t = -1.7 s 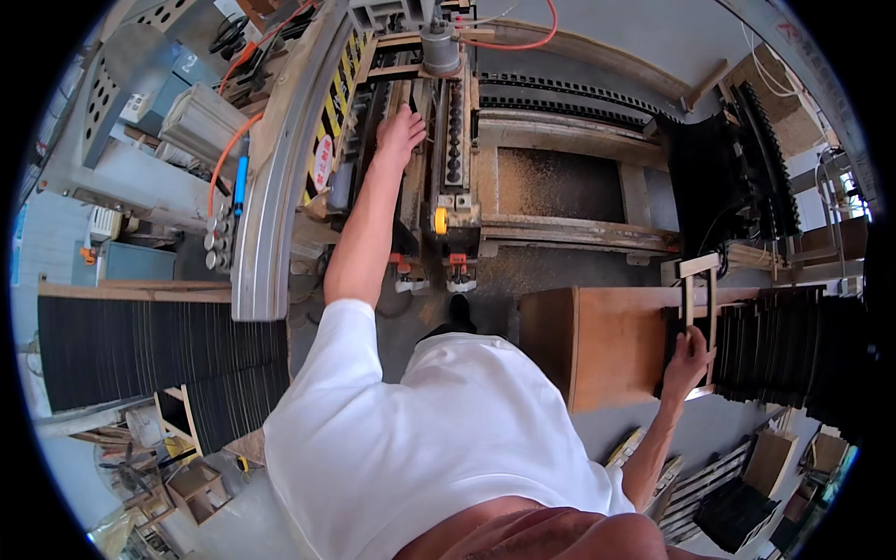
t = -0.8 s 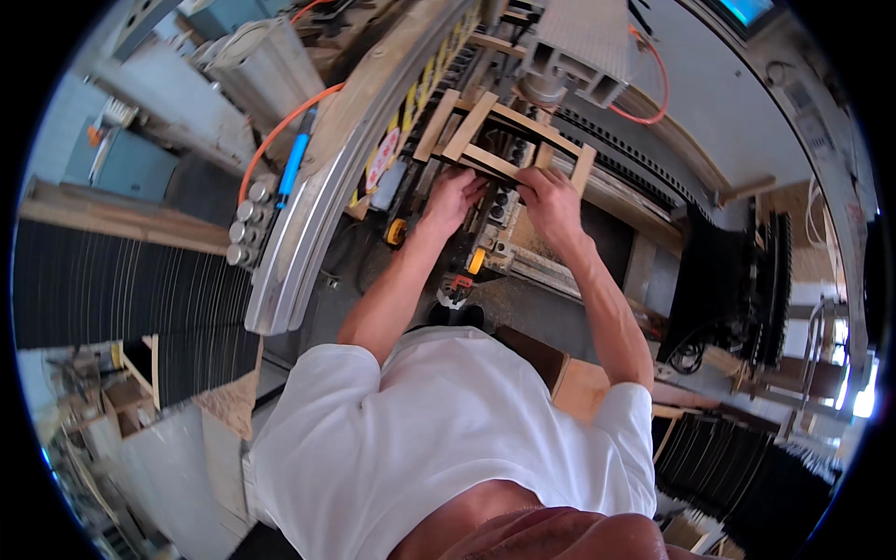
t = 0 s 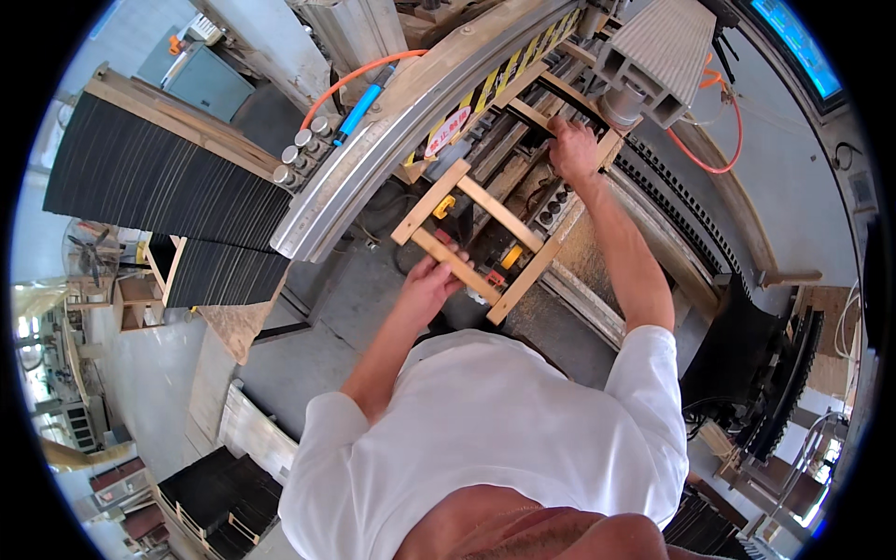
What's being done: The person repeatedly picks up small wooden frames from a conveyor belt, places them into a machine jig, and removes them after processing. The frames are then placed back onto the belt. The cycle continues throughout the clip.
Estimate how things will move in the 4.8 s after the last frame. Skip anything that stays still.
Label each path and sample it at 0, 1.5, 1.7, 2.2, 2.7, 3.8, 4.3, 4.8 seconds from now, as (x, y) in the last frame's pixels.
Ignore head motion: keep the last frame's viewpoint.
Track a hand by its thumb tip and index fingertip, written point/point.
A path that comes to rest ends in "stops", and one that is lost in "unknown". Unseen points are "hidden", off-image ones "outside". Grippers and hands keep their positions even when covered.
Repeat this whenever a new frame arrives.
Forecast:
small wooden frame: (476, 241) (420, 265) (417, 274) (370, 274) (184, 310) (159, 262) stops
small wooden frame: (563, 115) (580, 72) (576, 69) (594, 81) (582, 70) (587, 87) stops
small wooden frame: (629, 491) (629, 491) (629, 491) (629, 491) (629, 491) (629, 491) (626, 485) (645, 480)
left hand: (447, 265)/(456, 249) (405, 282)/(411, 274) (403, 287)/(409, 281) (361, 300)/(360, 289) (175, 345)/(176, 331) (275, 290)/(283, 285) (416, 303)/(421, 301) (467, 233)/(471, 231)
right hand: (555, 142)/(554, 129) (575, 95)/(571, 90) (576, 96)/(568, 82) (581, 99)/(576, 78) (571, 81)/(575, 69) (510, 316)/(516, 309) (606, 484)/(615, 488) (625, 483)/(633, 481)

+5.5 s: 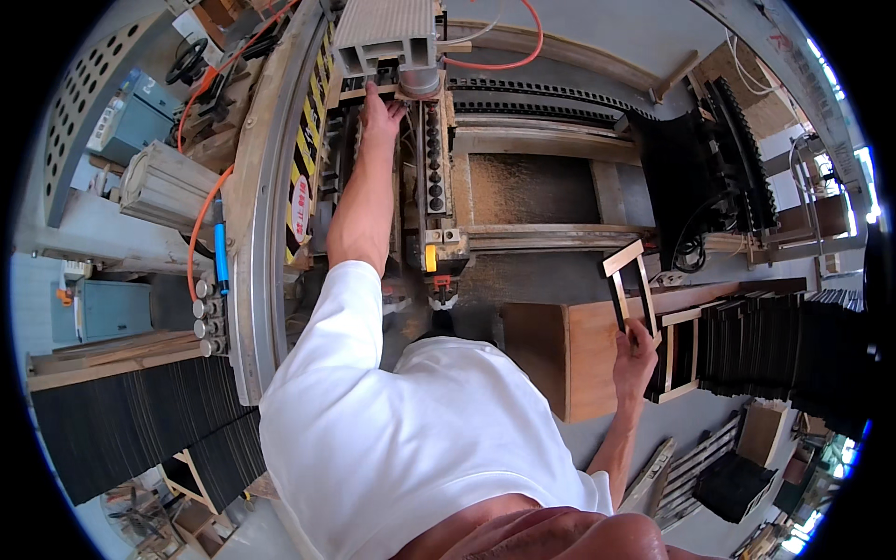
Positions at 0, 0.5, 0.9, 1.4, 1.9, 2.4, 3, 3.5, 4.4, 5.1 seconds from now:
small wooden frame: (381, 81) (382, 126) (385, 178) (390, 246) (366, 330) (361, 346) (386, 340) (358, 361) (214, 523) (180, 485)
small wooden frame: (631, 295) (532, 170) (392, 159) (377, 131) (379, 101) (373, 69) (367, 66) (374, 71) (361, 78) (381, 77)
left hand: (371, 83)/(381, 98) (379, 142)/(384, 144) (382, 195)/(390, 182) (381, 269)/(381, 253) (365, 358)/(366, 342) (365, 366)/(365, 357) (387, 352)/(386, 344) (369, 368)/(365, 362) (222, 551)/(217, 541) (189, 479)/(175, 480)
right hand: (622, 335)/(629, 323) (554, 217)/(550, 203) (411, 188)/(401, 174) (397, 148)/(385, 137) (382, 119)/(373, 114) (376, 86)/(368, 85) (367, 88)/(367, 87) (374, 88)/(366, 83) (337, 106)/(337, 97) (429, 310)/(429, 305)

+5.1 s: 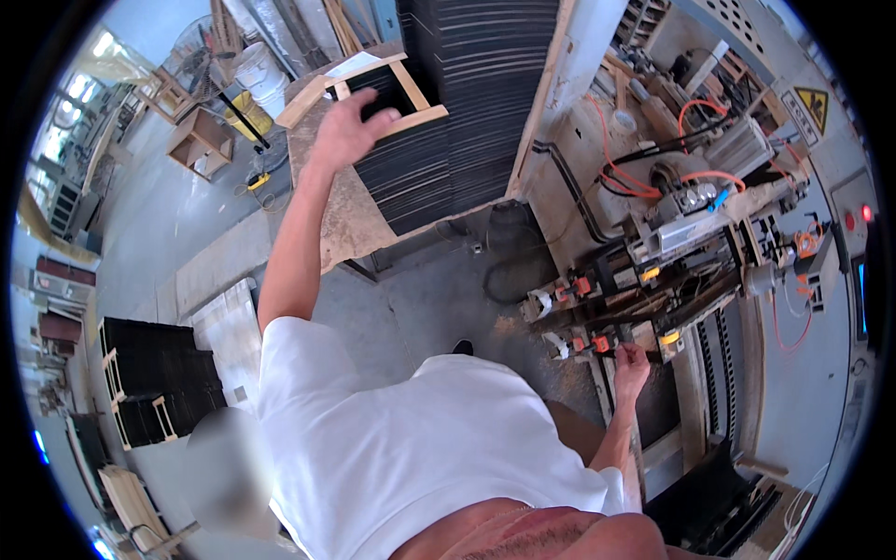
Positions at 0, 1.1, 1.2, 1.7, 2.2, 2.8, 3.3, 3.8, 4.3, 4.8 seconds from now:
small wooden frame: (742, 249) (742, 249) (742, 249) (742, 249) (736, 239) (728, 247) (698, 296) (655, 328) (616, 319) (634, 325)
small wooden frame: hidden (616, 556) (612, 557) (605, 551) (669, 504) (696, 478) (736, 388) (712, 296) (710, 267) (717, 299)
left hand: (387, 110)/(367, 91) (503, 176)/(499, 156) (558, 247)/(561, 233) (676, 312)/(679, 307) (718, 237)/(705, 240) (712, 237)/(711, 246) (674, 290)/(671, 289) (616, 329)/(619, 325) (578, 322)/(582, 322) (591, 331)/(596, 328)
right hand: (622, 347)/(624, 345) (639, 524)/(646, 527) (619, 541)/(626, 545) (587, 555)/(595, 558) (655, 535)/(659, 527) (684, 508)/(686, 498) (721, 421)/(724, 415) (701, 317)/(707, 309) (698, 285)/(702, 276) (705, 323)/(710, 314)

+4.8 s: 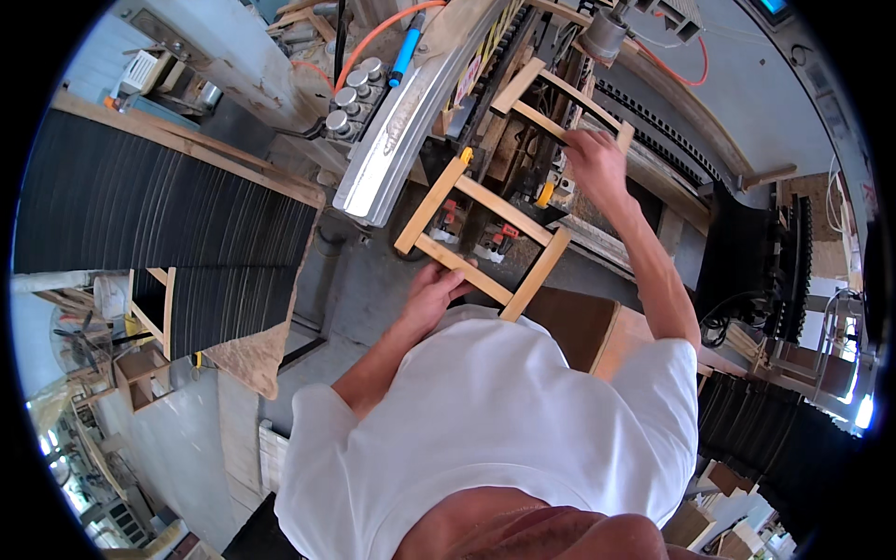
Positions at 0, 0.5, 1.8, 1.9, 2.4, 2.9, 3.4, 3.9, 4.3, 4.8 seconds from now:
small wooden frame: (483, 238) (512, 201) (423, 258) (421, 255) (419, 258) (420, 257) (416, 262) (419, 257) (422, 259) (425, 269)
small wooden frame: (563, 115) (546, 199) (540, 77) (537, 73) (548, 58) (553, 50) (553, 37) (557, 25) stops
left hand: (459, 270)/(465, 258) (508, 228)/(512, 218) (404, 276)/(409, 269) (403, 276)/(406, 269) (403, 279)/(406, 277) (407, 275)/(410, 275) (402, 282)/(405, 283) (404, 279)/(406, 280) (408, 281)/(410, 282) (413, 286)/(414, 288)
right hand: (571, 150)/(568, 137) (546, 245)/(547, 233) (543, 100)/(532, 84) (541, 100)/(531, 85) (543, 78)/(539, 67) (540, 66)/(537, 63) (544, 55)/(542, 53) (544, 36)/(541, 33) (536, 35)/(533, 30) (547, 39)/(541, 37)

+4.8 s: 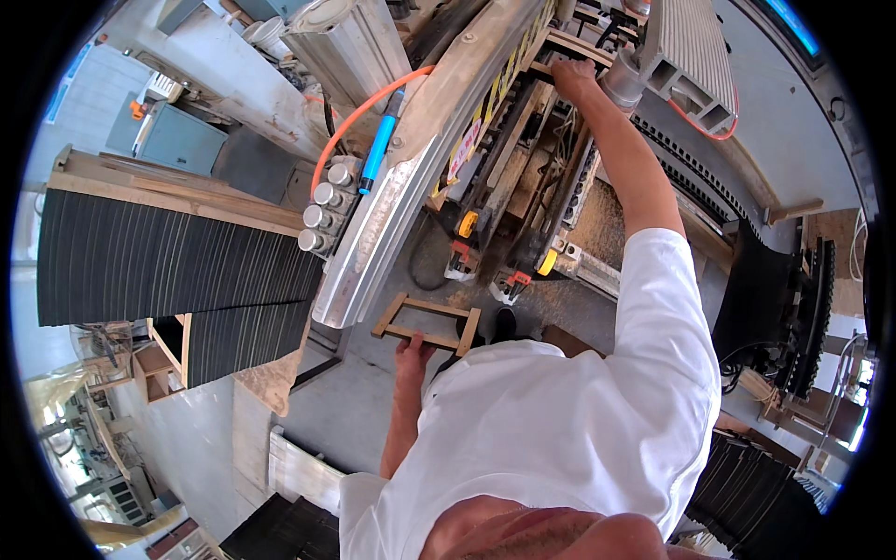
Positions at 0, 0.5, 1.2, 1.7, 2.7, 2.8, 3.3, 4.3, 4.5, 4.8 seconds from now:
small wooden frame: (427, 323) (438, 317) (444, 337) (444, 327) (419, 332) (409, 334) (261, 420) (168, 346) stops
small wooden frame: (574, 59) (576, 61) (562, 62) (556, 63) (571, 58) (571, 56) (566, 64) (582, 78) stops
left hand: (419, 331)/(421, 333) (430, 326)/(432, 327) (437, 344)/(438, 344) (438, 336)/(437, 338) (416, 345)/(416, 344) (410, 350)/(410, 349) (265, 449)/(267, 438) (172, 395)/(173, 382) (332, 362)/(340, 356) (441, 346)/(445, 342)
right hand: (566, 79)/(560, 75) (566, 79)/(558, 72) (556, 73)/(547, 66) (549, 74)/(542, 63) (563, 73)/(557, 62) (561, 73)/(557, 61) (533, 60)/(542, 39) (489, 351)/(489, 337) (552, 362)/(562, 349) (673, 438)/(685, 438)

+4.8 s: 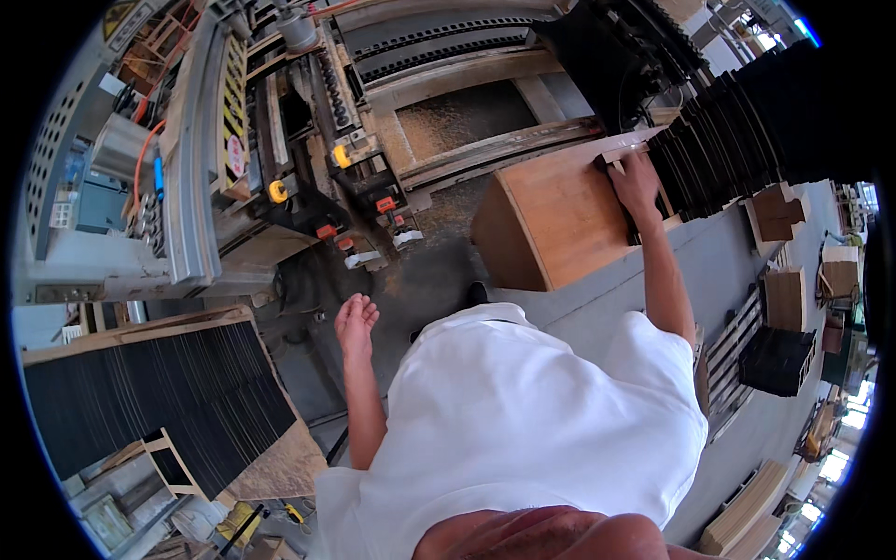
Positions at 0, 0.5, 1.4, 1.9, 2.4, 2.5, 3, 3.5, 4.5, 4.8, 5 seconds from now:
small wooden frame: (273, 49) (273, 49) (269, 57) (277, 97) (290, 120) (292, 137) (295, 240) (296, 270) (302, 280) (258, 318) (223, 409)
small wooden frame: (641, 185) (642, 189) (511, 110) (303, 66) (284, 79) (281, 76) (272, 63) (266, 57) (268, 49) (274, 51) (266, 55)
left hand: (356, 298)/(360, 294) (342, 217)/(345, 216) (273, 65)/(284, 71) (303, 119)/(304, 112) (297, 145)/(297, 140) (300, 170)/(300, 163) (316, 285)/(315, 274) (317, 303)/(317, 297) (330, 305)/(328, 304) (294, 348)/(288, 343) (260, 436)/(254, 428)
right hand: (611, 171)/(621, 160) (640, 209)/(645, 199) (530, 149)/(533, 136) (340, 83)/(331, 78) (310, 96)/(299, 88) (303, 93)/(292, 87) (290, 76)/(281, 73) (278, 67)/(273, 70) (280, 65)/(271, 66) (278, 59)/(273, 57) (276, 60)/(269, 56)

